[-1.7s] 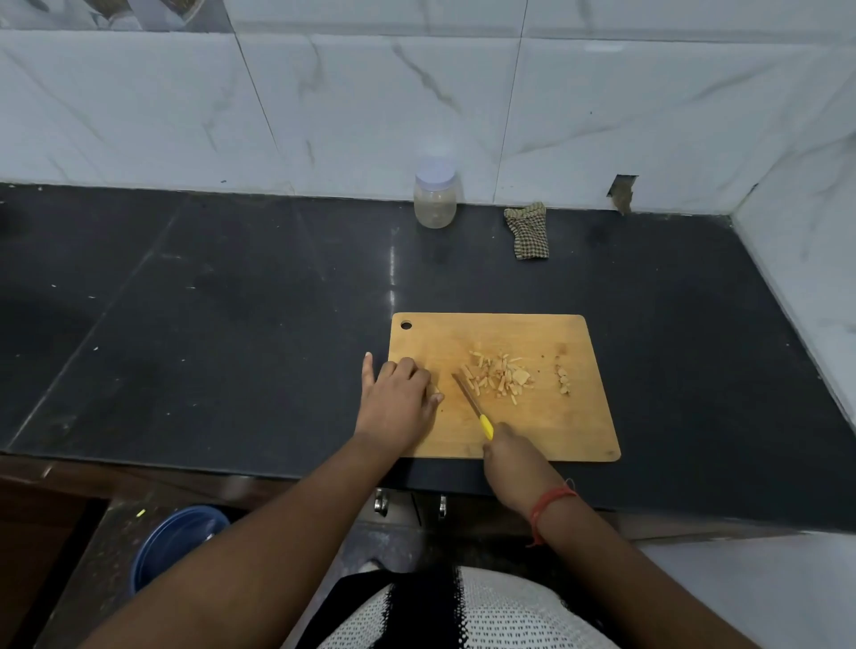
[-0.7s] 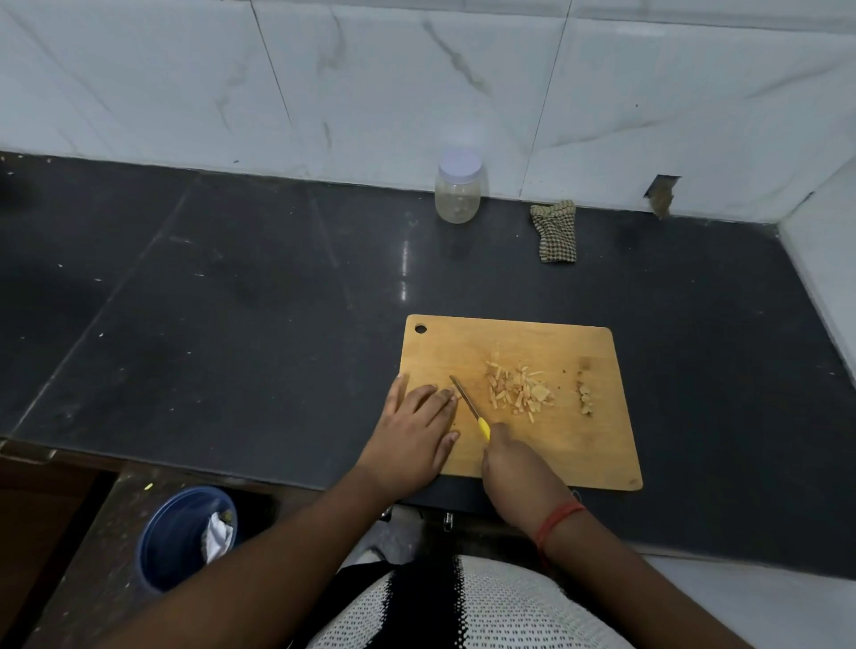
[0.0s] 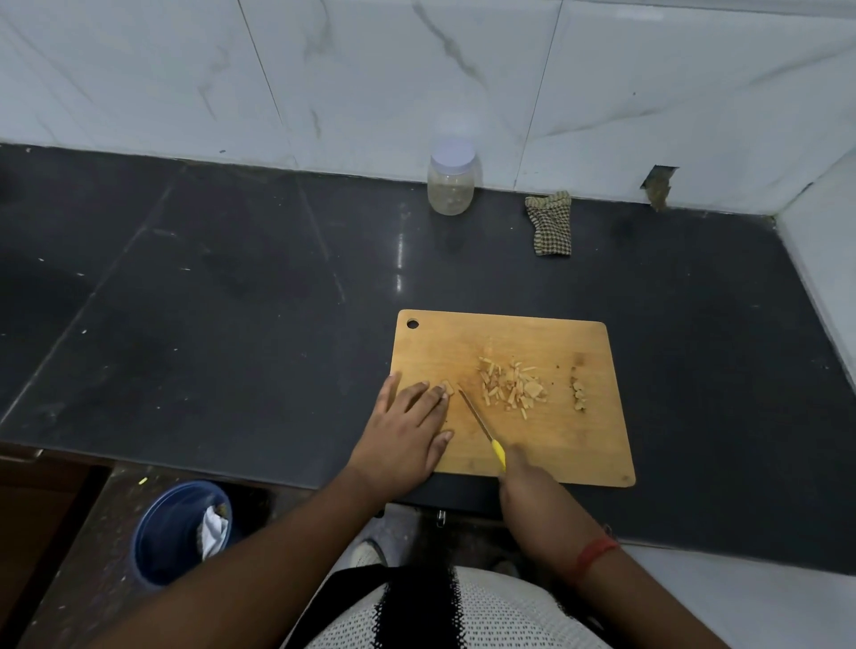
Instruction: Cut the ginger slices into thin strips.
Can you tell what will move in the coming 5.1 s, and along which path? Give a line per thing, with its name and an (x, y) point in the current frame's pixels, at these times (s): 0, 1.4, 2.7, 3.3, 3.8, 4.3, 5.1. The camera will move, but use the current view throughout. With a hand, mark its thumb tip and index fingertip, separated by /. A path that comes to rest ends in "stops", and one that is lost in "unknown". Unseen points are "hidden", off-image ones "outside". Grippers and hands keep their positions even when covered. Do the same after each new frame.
yellow-handled knife: (494, 442) (492, 448) (483, 442) (477, 429) (482, 434) (465, 429) (470, 427)
left hand: (447, 429)/(442, 395) (443, 429)/(441, 399) (441, 428)/(440, 400) (440, 426)/(439, 399) (441, 426)/(441, 401) (404, 413)/(405, 388) (431, 386)/(419, 376)
right hand: (504, 474)/(499, 447) (504, 478)/(503, 459) (498, 478)/(496, 463) (494, 459)/(487, 453) (486, 461)/(486, 444) (475, 459)/(475, 443) (477, 453)/(479, 447)

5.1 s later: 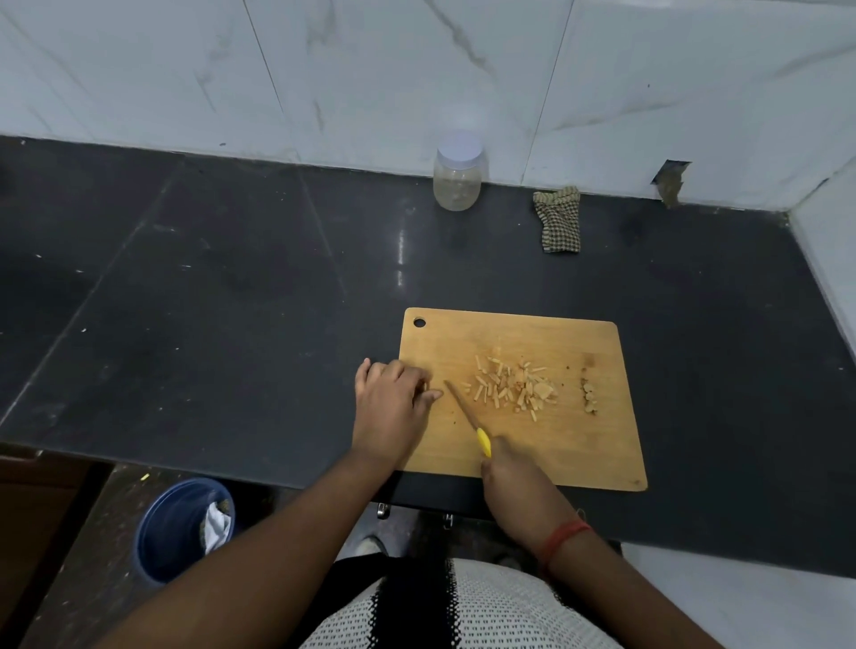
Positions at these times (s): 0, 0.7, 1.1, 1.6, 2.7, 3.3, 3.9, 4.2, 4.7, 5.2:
yellow-handled knife: (479, 430) (496, 418) (485, 426) (492, 424) (497, 440) (483, 414) (491, 442) (488, 416) (480, 413) (501, 447)
left hand: (439, 388)/(426, 377) (455, 386)/(450, 364) (442, 383)/(438, 378) (452, 383)/(450, 366) (458, 379)/(455, 370) (456, 378)/(454, 372) (455, 378)/(455, 373) (455, 379)/(451, 369) (455, 379)/(452, 375) (454, 381)/(455, 376)
right hand: (487, 456)/(488, 450) (496, 438)/(499, 451) (488, 445)/(491, 464) (493, 442)/(493, 443) (508, 472)/(504, 453) (487, 439)/(488, 429) (504, 477)/(501, 464) (488, 445)/(490, 426) (486, 443)/(490, 439) (511, 475)/(511, 465)

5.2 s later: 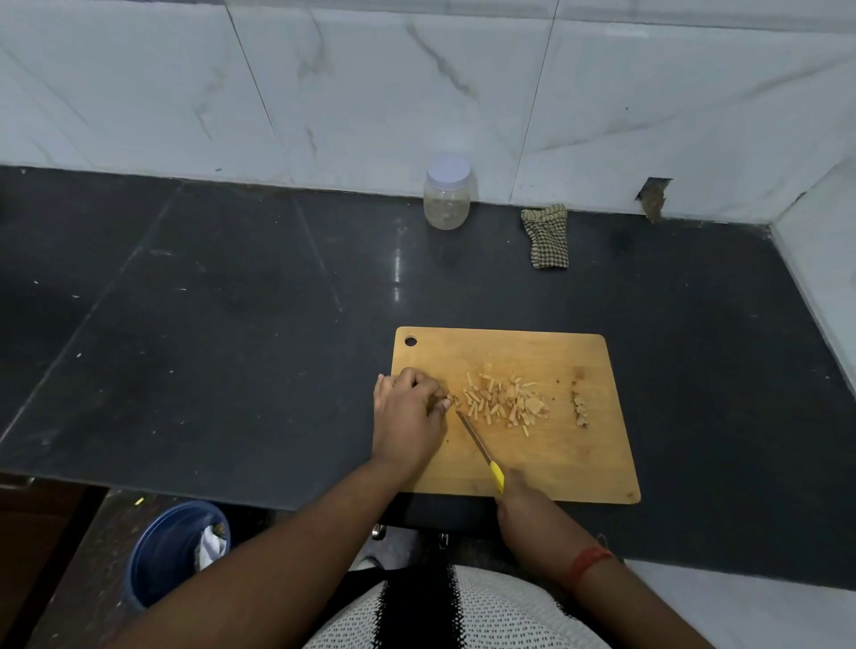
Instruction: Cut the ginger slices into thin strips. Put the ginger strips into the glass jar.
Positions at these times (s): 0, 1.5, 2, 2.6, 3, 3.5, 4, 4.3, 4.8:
yellow-handled knife: (492, 463) (697, 441) (663, 398) stops
clear glass jar: (447, 206) (447, 206) (447, 206) (447, 206) (447, 206) (436, 238) (476, 328) (466, 331) (436, 328)
white jar lid: (448, 169) (448, 169) (448, 169) (448, 169) (448, 169) (442, 200) (486, 284) (478, 287) (446, 299)
left hand: (446, 397)/(446, 393) (575, 414)/(554, 357) (551, 397)/(528, 344) (450, 276)/(423, 236) (440, 239)/(407, 201) (460, 258)/(411, 215) (490, 333)/(467, 282) (482, 349)/(466, 282) (457, 351)/(444, 288)
right hand: (503, 491)/(504, 481) (665, 451)/(681, 441) (607, 416)/(634, 371) (454, 255)/(482, 214) (430, 189)/(445, 153) (436, 223)/(444, 181) (471, 282)/(480, 277) (465, 281)/(472, 275) (444, 303)/(428, 267)

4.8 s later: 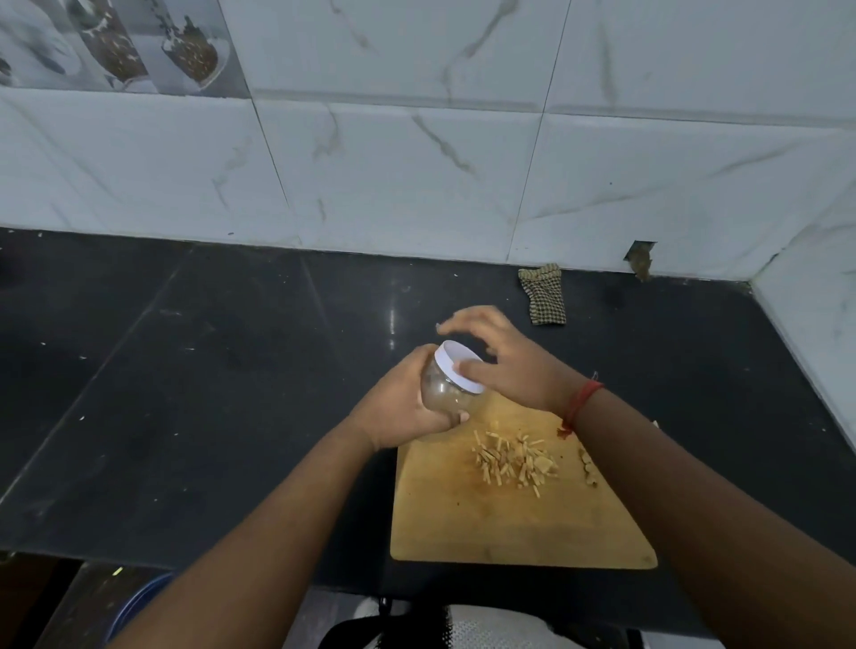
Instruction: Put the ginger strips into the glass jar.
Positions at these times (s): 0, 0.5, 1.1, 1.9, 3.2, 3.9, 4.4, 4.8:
clear glass jar: (445, 388) (448, 395) (416, 394) stops
white jar lid: (460, 365) (471, 368) (466, 382) (466, 391) stops
pile of ginger strips: (514, 460) (514, 460) (514, 460) (491, 458) (495, 456) (490, 456) (419, 404) (419, 404)
left hand: (469, 413)/(454, 350) (470, 420)/(448, 351) (448, 417)/(409, 367) (443, 421)/(404, 370) stops
right hand: (455, 367)/(439, 332) (468, 388)/(441, 345) (472, 405)/(477, 393) (491, 461)/(491, 437) (417, 363)/(401, 366) (515, 456)/(496, 441) (495, 462)/(469, 456) (478, 399)/(474, 398)

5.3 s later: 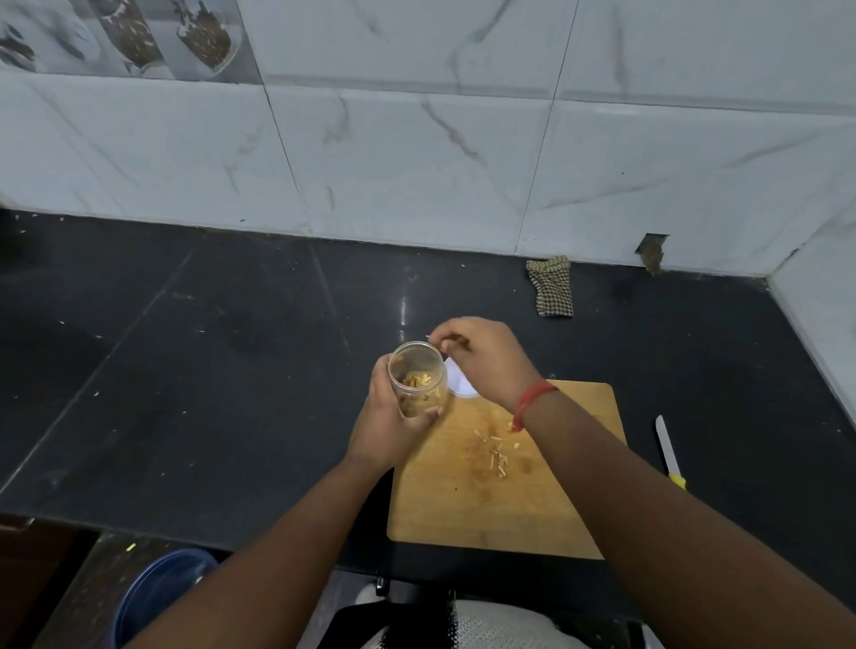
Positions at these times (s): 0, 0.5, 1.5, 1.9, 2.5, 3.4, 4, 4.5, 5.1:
clear glass jar: (419, 380) (418, 380) (419, 380) (418, 380) (418, 380) (417, 379) (413, 399) stops
white jar lid: (459, 381) (459, 381) (459, 381) (459, 381) (459, 381) (479, 360) (411, 362) (401, 362) (408, 364)
right hand: (449, 341)/(431, 343) (508, 462)/(477, 439) (509, 474)/(482, 474) (474, 389)/(470, 387) (466, 368)/(466, 352) (484, 369)/(471, 341) (414, 342)/(417, 330) (387, 371)/(394, 334) (398, 389)/(377, 368)

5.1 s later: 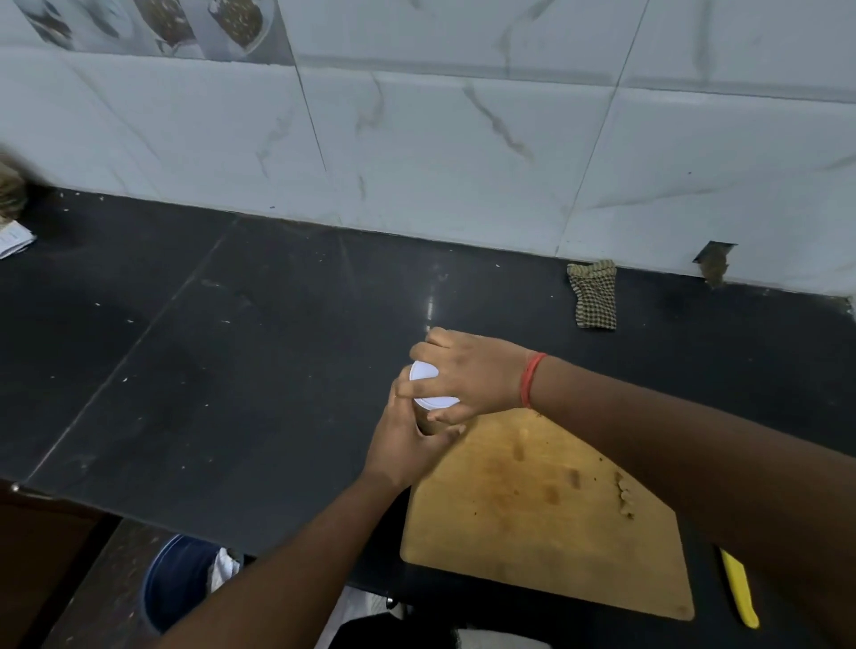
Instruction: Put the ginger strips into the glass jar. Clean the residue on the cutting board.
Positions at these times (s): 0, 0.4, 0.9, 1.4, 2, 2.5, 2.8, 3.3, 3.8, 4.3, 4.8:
clear glass jar: (429, 418) (426, 419) (426, 416) (426, 415) (426, 419) (432, 418) (434, 416) (431, 416) (439, 413) (479, 298) (494, 296)
white jar lid: (432, 384) (427, 380) (425, 379) (430, 382) (424, 384) (435, 384) (431, 383) (431, 380) (448, 377) (489, 263) (499, 265)
pile of ginger strips: hidden hidden hidden hidden hidden hidden hidden hidden (437, 419) (478, 304) (493, 301)
left hand: (464, 424)/(421, 359) (459, 420)/(428, 364) (468, 417)/(429, 355) (466, 422)/(431, 369) (460, 406)/(440, 375) (468, 421)/(432, 367) (473, 422)/(429, 363) (474, 415)/(428, 363) (456, 425)/(414, 374) (486, 310)/(470, 271) (488, 354)/(464, 310)
right hand: (420, 407)/(399, 381) (413, 395)/(402, 371) (411, 396)/(415, 352) (425, 409)/(397, 371) (414, 388)/(405, 372) (434, 406)/(445, 338) (430, 407)/(408, 353) (418, 399)/(431, 349) (445, 392)/(473, 355) (489, 271)/(505, 262) (524, 312)/(555, 289)

